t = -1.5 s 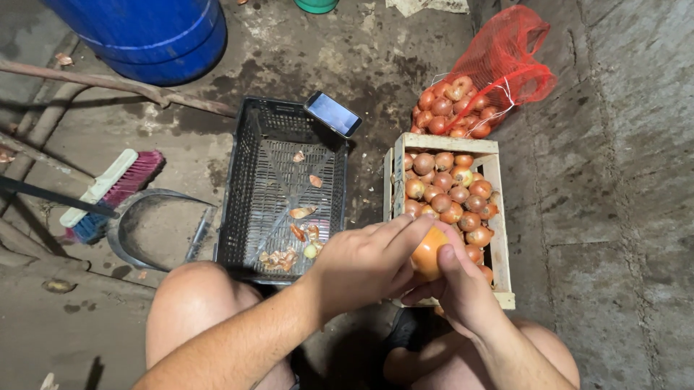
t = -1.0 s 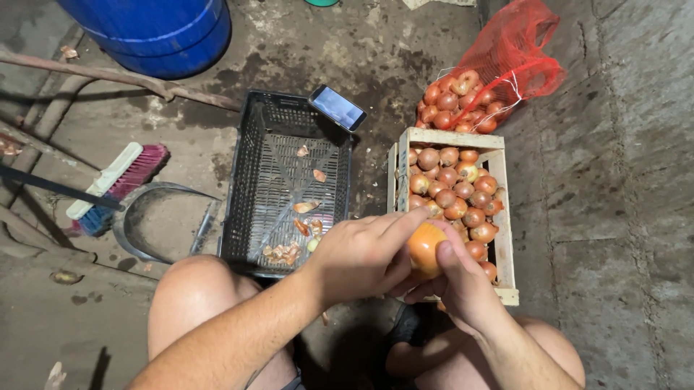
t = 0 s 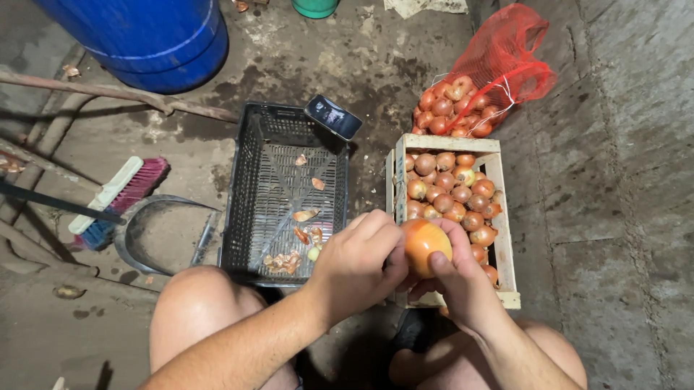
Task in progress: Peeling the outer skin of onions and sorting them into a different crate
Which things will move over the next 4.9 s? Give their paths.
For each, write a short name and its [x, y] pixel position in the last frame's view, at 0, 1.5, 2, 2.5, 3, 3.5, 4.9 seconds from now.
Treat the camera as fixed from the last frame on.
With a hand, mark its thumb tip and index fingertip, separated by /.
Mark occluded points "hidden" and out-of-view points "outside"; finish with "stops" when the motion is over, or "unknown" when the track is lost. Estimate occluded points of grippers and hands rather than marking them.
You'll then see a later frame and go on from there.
large golden onion: [425, 248] [442, 238] [416, 246] [414, 250] [412, 253] [414, 252] [416, 244]
left hand: [397, 246]/[387, 255] [390, 236]/[405, 215] [391, 248]/[400, 208] [387, 252]/[385, 239] [380, 248]/[379, 239] [383, 248]/[384, 239] [383, 238]/[391, 232]
right hand: [434, 255]/[425, 229] [482, 233]/[419, 230] [436, 256]/[415, 218] [431, 256]/[409, 222] [427, 258]/[408, 224] [432, 254]/[404, 229] [433, 254]/[417, 219]

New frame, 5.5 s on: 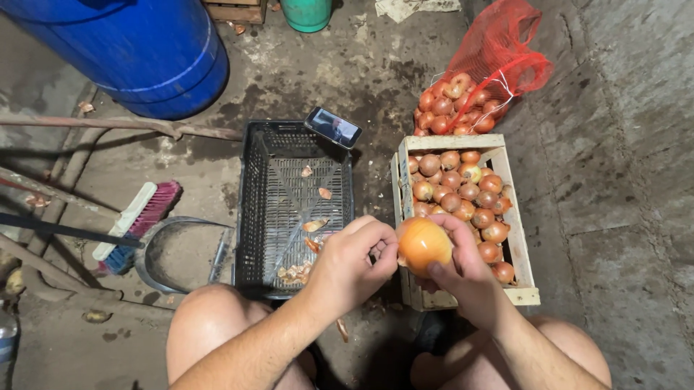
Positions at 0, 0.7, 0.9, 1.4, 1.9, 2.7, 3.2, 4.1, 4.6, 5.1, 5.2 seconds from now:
large golden onion: [424, 247] [422, 258] [436, 254] [443, 256] [420, 260] [409, 259] [421, 251] [422, 257] [416, 261] stops
left hand: [387, 245]/[390, 251] [355, 233]/[352, 236] [352, 232]/[346, 237] [388, 242]/[401, 234] [391, 252]/[401, 237] [375, 256]/[396, 237] [382, 241]/[381, 246] [400, 259]/[405, 220] [390, 260]/[409, 228] [386, 257]/[408, 231] [381, 249]/[402, 229]
right hand: [431, 263]/[429, 222] [442, 275]/[420, 228] [463, 272]/[433, 223] [459, 289]/[448, 225] [421, 287]/[424, 237] [418, 285]/[412, 239] [418, 286]/[432, 226] [448, 263]/[412, 226] [440, 272]/[408, 230] stops

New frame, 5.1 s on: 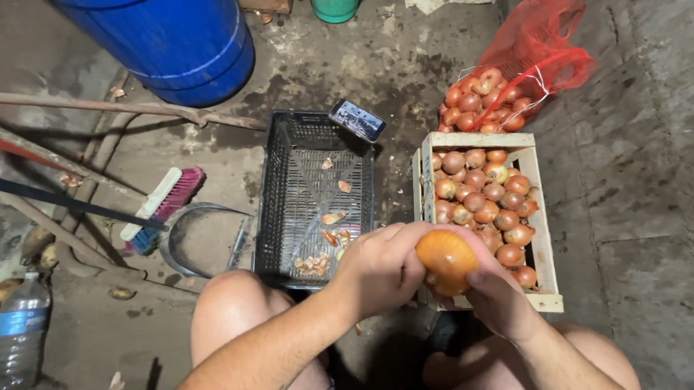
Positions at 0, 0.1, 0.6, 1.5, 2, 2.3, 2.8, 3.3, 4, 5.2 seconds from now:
large golden onion: [446, 261] [447, 261] [462, 267] [464, 279] [476, 300] [487, 295] [474, 285] [463, 280] [475, 273] [438, 272]
left hand: [415, 254]/[438, 230] [409, 246]/[432, 227] [411, 238]/[421, 237] [428, 248]/[420, 241] [409, 219]/[404, 224] [413, 261]/[438, 219] [448, 289]/[470, 241] [432, 272]/[455, 241] [439, 273]/[440, 278] [457, 293]/[441, 254]
right hand: [473, 272]/[434, 230] [476, 272]/[435, 227] [489, 287]/[453, 230] [495, 285]/[448, 247] [504, 301]/[461, 263] [514, 294]/[470, 261] [479, 278]/[451, 252] [470, 271]/[449, 251] [469, 267]/[459, 248] [455, 246]/[450, 266]

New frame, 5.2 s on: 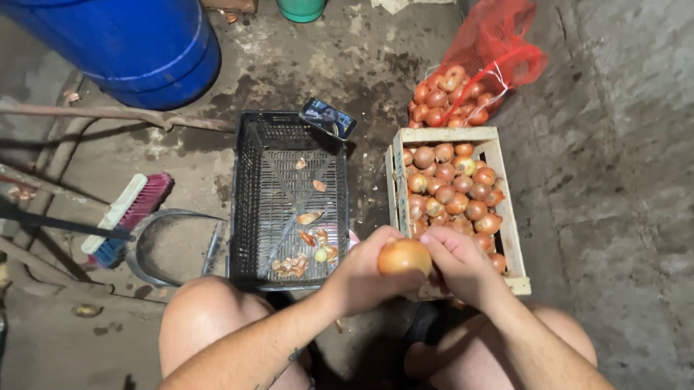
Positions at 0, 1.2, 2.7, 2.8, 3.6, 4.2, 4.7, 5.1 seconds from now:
large golden onion: [404, 261] [290, 258] [330, 258] stops
black plastic crate: [290, 200] [290, 200] [290, 200] [290, 200] [290, 200] [294, 203] [318, 198] [333, 200]
smartphone: [327, 119] [327, 119] [327, 119] [327, 119] [327, 119] [332, 118] [358, 115] [374, 117]
left hand: [425, 280]/[409, 245] [321, 263]/[309, 257] [324, 239]/[325, 230] [328, 251]/[325, 246] [319, 200]/[326, 213] [355, 213]/[346, 193] [378, 212]/[369, 193] [396, 212]/[385, 195]
right hand: [423, 236]/[418, 256] [519, 249]/[498, 231] [497, 206]/[472, 191] [492, 209]/[469, 193] [587, 195]/[588, 185] [457, 246]/[467, 234] [457, 248]/[469, 237] [461, 250]/[466, 243]

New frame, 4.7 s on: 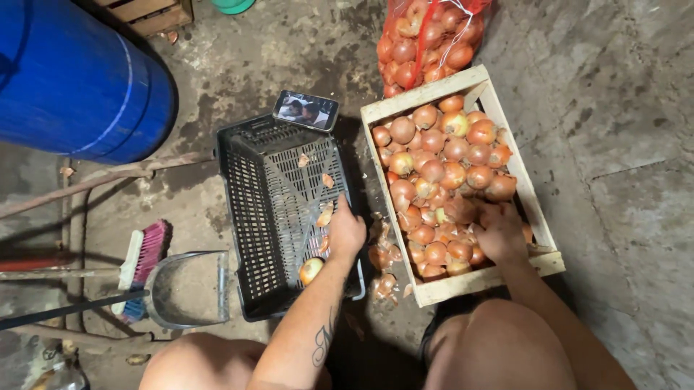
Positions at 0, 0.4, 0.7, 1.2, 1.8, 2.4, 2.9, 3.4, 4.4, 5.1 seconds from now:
reddish-orange onion: hidden hidden hidden [502, 214] [420, 186] hidden hidden [355, 235] [398, 215] [466, 243]
black plastic crate: [291, 217] [308, 213] [323, 209] stops
smartphone: [305, 110] [324, 107] [341, 103] stops
left hand: [356, 216]/[344, 196] [375, 212]/[362, 192] [389, 211]/[377, 194] [390, 214]/[377, 199] [370, 307]/[365, 279] [364, 325]/[362, 318] [343, 352]/[356, 313] [366, 312]/[342, 243] [370, 252]/[356, 187] [434, 235]/[458, 226]
right hand: [470, 225]/[484, 207] [478, 224]/[483, 213] [477, 225]/[482, 209] [503, 199]/[506, 196] [393, 241]/[386, 211] [360, 273]/[344, 257] [369, 260]/[364, 256] [342, 229]/[345, 232] [369, 180]/[383, 197] [440, 270]/[443, 225]

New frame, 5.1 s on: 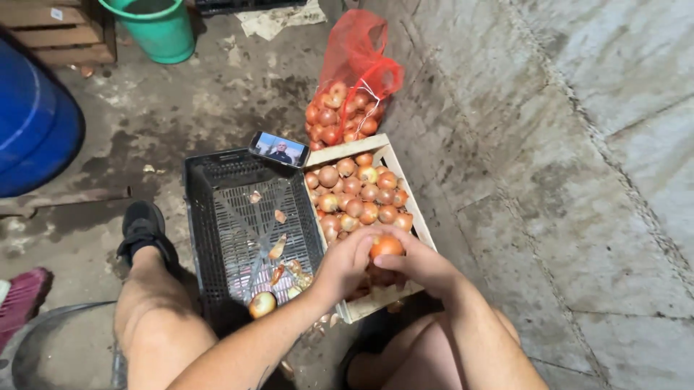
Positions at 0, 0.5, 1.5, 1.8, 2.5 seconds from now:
reddish-orange onion: [387, 250] [388, 240] [365, 247] [389, 239] [255, 274]
left hand: [372, 234]/[385, 229] [385, 270]/[378, 211] [335, 222]/[337, 222] [347, 229]/[346, 229] [313, 257]/[312, 255]
right hand: [376, 260]/[373, 233] [382, 267]/[378, 239] [348, 260]/[352, 219] [384, 239]/[372, 213] [372, 242]/[377, 235]

